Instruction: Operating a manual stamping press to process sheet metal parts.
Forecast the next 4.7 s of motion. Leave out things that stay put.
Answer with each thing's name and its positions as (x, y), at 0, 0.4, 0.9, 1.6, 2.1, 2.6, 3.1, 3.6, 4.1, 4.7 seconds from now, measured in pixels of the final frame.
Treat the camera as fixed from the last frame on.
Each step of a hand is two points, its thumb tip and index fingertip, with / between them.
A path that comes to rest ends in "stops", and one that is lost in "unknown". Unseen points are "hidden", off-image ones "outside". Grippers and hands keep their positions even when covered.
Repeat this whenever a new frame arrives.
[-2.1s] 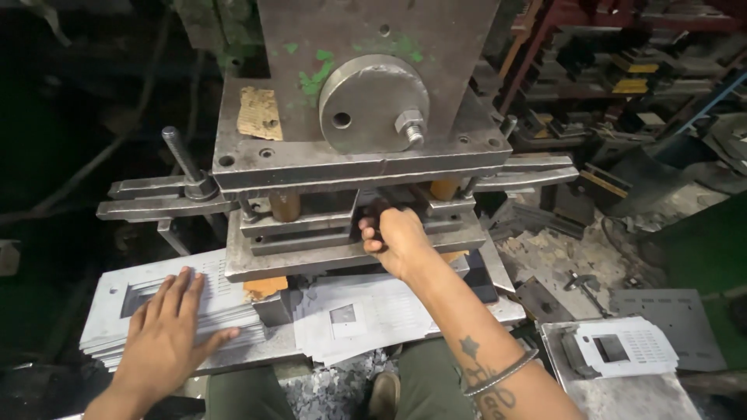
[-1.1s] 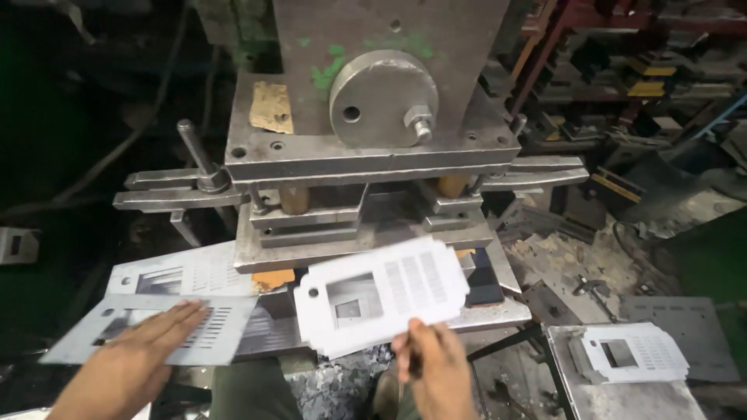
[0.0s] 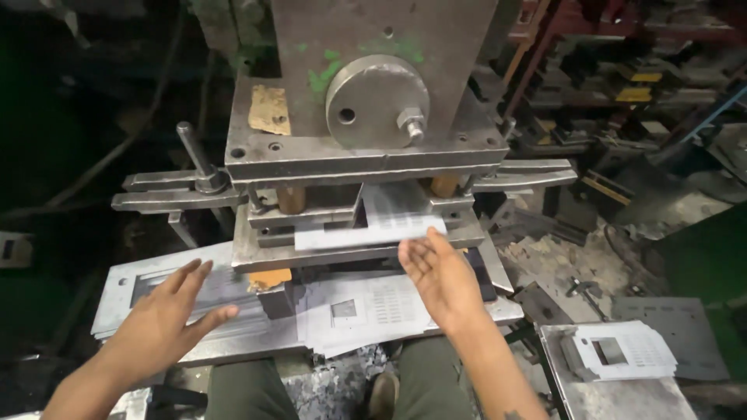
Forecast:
slotted sheet metal plate: (371, 224) (382, 198) (381, 197) (384, 195) (377, 235) (369, 281) (365, 310) stops
slotted sheet metal plate: (177, 292) (177, 292) (177, 292) (177, 292) (177, 287) (126, 343) (254, 355) (369, 241) (382, 201) (383, 197)
left hand: (233, 311)/(204, 256) (235, 322)/(204, 271) (236, 321)/(205, 270) (239, 323)/(212, 259) (229, 329)/(221, 252) (122, 372)/(176, 315) (288, 372)/(290, 324) (237, 323)/(206, 255) (243, 329)/(214, 264) (243, 327)/(213, 262)
right hand: (434, 234)/(420, 239) (379, 208)/(365, 223) (385, 222)/(378, 213) (385, 219)/(381, 210) (387, 217)/(380, 203) (407, 308)/(396, 310) (317, 393)/(313, 372) (421, 247)/(408, 249) (378, 212)/(367, 219) (377, 217)/(372, 209)

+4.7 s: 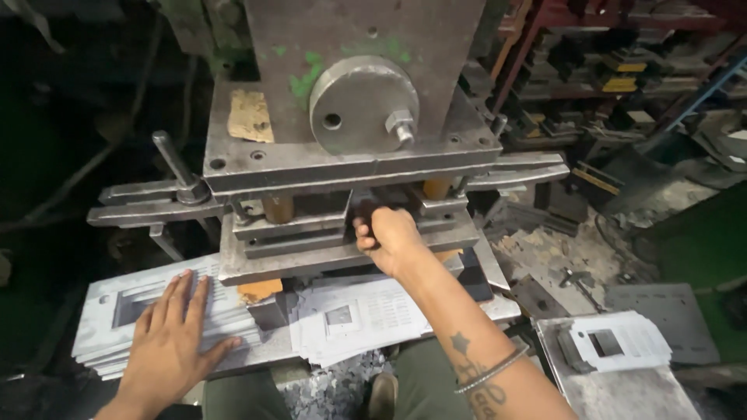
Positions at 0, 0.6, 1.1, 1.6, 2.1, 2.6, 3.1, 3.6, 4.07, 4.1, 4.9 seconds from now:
slotted sheet metal plate: (376, 198) (376, 200) (367, 218) (356, 239) (359, 317) stops
slotted sheet metal plate: (163, 303) (163, 303) (163, 303) (150, 323) (162, 361) (93, 301) (134, 380) (322, 305) (379, 209) (379, 209) (374, 201)
left hand: (235, 340)/(201, 274) (236, 344)/(202, 270) (220, 357)/(211, 258) (168, 359)/(205, 303) (150, 362)/(162, 324) (98, 342)/(86, 303) (150, 406)/(163, 375) (235, 408)/(199, 327) (239, 364)/(198, 281) (238, 363)/(197, 282) (239, 352)/(199, 276)
right hand: (370, 219)/(364, 211) (369, 218)/(362, 211) (369, 218)/(362, 209) (391, 254)/(386, 260) (373, 368)/(363, 377) (327, 381)/(316, 383) (309, 398)/(301, 399) (399, 317)/(385, 322) (386, 252)/(367, 256) (381, 248)/(361, 252) (371, 217)/(365, 213)

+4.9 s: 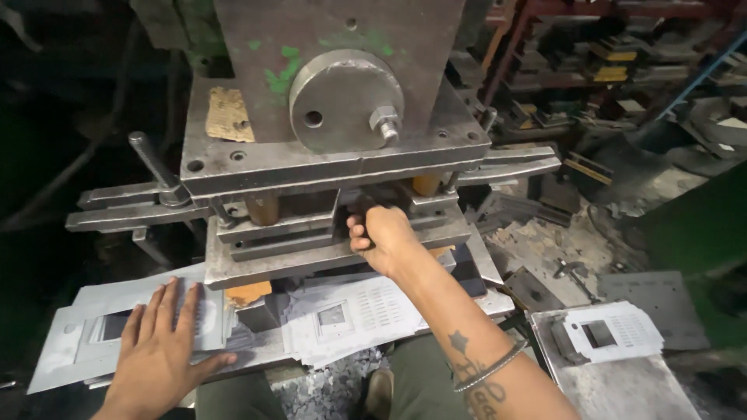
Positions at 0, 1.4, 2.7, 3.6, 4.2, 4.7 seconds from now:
slotted sheet metal plate: (364, 198) (349, 320) stops
slotted sheet metal plate: (128, 333) (118, 384) (336, 219) (362, 203) stops
left hand: (231, 355)/(188, 280) (152, 390)/(173, 346) (213, 362)/(169, 286) (218, 358)/(171, 288) (220, 354)/(173, 288) (211, 352)/(178, 288)
right hand: (361, 214)/(356, 210) (342, 377)/(335, 384) (357, 227)/(350, 237) (367, 223)/(369, 225) (367, 218)/(362, 208) (364, 217)/(359, 209)

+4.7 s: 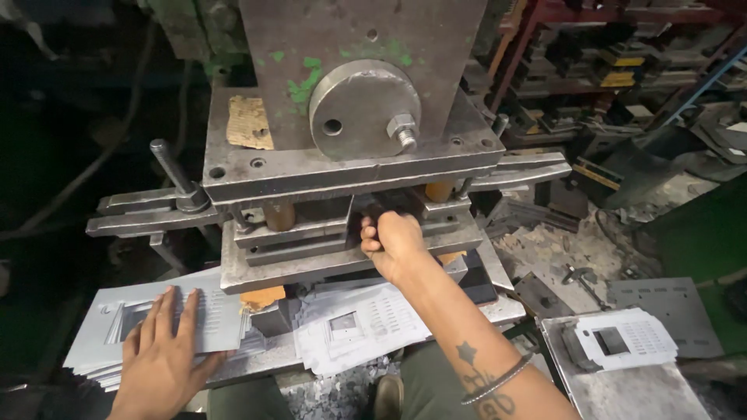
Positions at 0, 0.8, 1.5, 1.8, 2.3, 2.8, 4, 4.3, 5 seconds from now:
slotted sheet metal plate: (378, 203) (369, 261) (359, 322) (359, 322) (359, 322) (359, 322) (359, 322) (359, 322) hidden
slotted sheet metal plate: (155, 320) (145, 321) (218, 373) (325, 336) (381, 214) (373, 202) (368, 243) (366, 255) (365, 324)
slotted sheet metal plate: hidden hidden (151, 319) (151, 319) (151, 319) (151, 319) (157, 321) (158, 341) (272, 361)
left hand: (223, 353)/(191, 289) (215, 351)/(183, 288) (247, 383)/(259, 333) (303, 404)/(285, 328) (224, 361)/(183, 295) (227, 359)/(184, 296) (207, 361)/(191, 301) (156, 376)/(186, 328) (331, 390)/(324, 330)
right hand: (375, 222)/(370, 214) (369, 216)/(369, 215) (315, 413)/(311, 378) (395, 338)/(380, 335) (411, 257)/(395, 260) (376, 218)/(362, 214) (372, 220)/(362, 212) (401, 267)/(397, 273) (336, 377)/(322, 370)

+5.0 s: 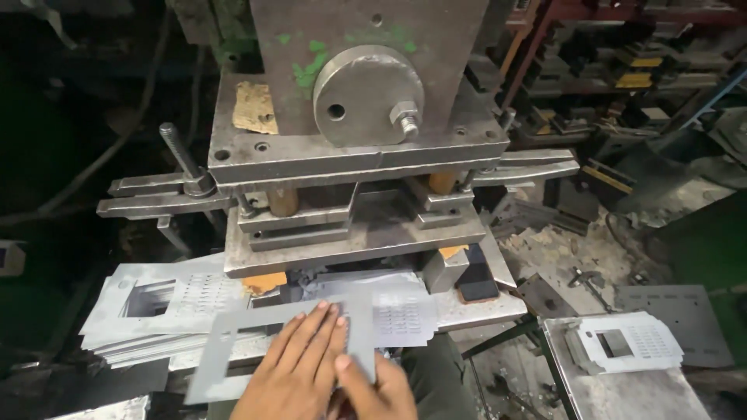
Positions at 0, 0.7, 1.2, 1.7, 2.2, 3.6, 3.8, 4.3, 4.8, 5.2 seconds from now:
slotted sheet metal plate: (284, 344) (362, 231) (382, 216) (390, 197) (388, 195) (373, 314) stops
slotted sheet metal plate: (167, 296) (167, 296) (167, 296) (167, 296) (167, 296) (266, 361) (325, 329) (391, 199) stops
left hand: (340, 377)/(335, 318) (233, 358)/(207, 285) (232, 354)/(196, 289) (234, 355)/(197, 290) (226, 329)/(206, 264) (298, 373)/(299, 336) (301, 396)/(300, 317) (232, 342)/(203, 269) (236, 339)/(205, 269) (239, 335)/(205, 269)
right hand: (344, 365)/(332, 358) (419, 247)/(403, 257) (399, 225)/(389, 229) (377, 216)/(373, 216) (374, 205)/(373, 217) (329, 377)/(320, 353) (383, 335)/(383, 329) (427, 254)/(413, 253) (387, 211)/(371, 217) (386, 217)/(378, 214)

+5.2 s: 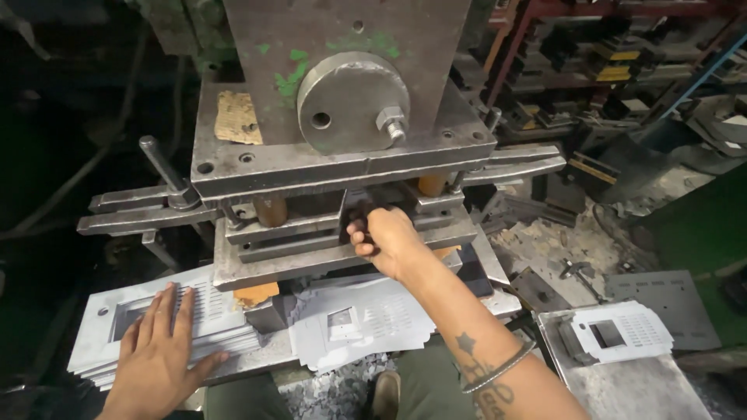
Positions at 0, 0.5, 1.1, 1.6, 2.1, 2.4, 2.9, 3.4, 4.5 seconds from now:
slotted sheet metal plate: (369, 201) (369, 205) (357, 244) (363, 319) stops
slotted sheet metal plate: (158, 317) (158, 317) (158, 317) (158, 317) (158, 317) (158, 317) (140, 311) (196, 381) (349, 206)
left hand: (224, 352)/(185, 287) (219, 348)/(191, 275) (215, 359)/(203, 264) (211, 357)/(197, 263) (216, 357)/(204, 263) (219, 357)/(208, 262) (186, 331)/(194, 281) (253, 389)/(256, 347) (248, 353)/(202, 278)
right hand: (367, 222)/(359, 219) (362, 215)/(355, 218) (392, 257)/(387, 263) (386, 342)/(377, 357) (391, 348)/(385, 372) (390, 382)/(383, 395) (383, 381)/(377, 396) (340, 370)/(314, 365) (358, 209)/(347, 221)

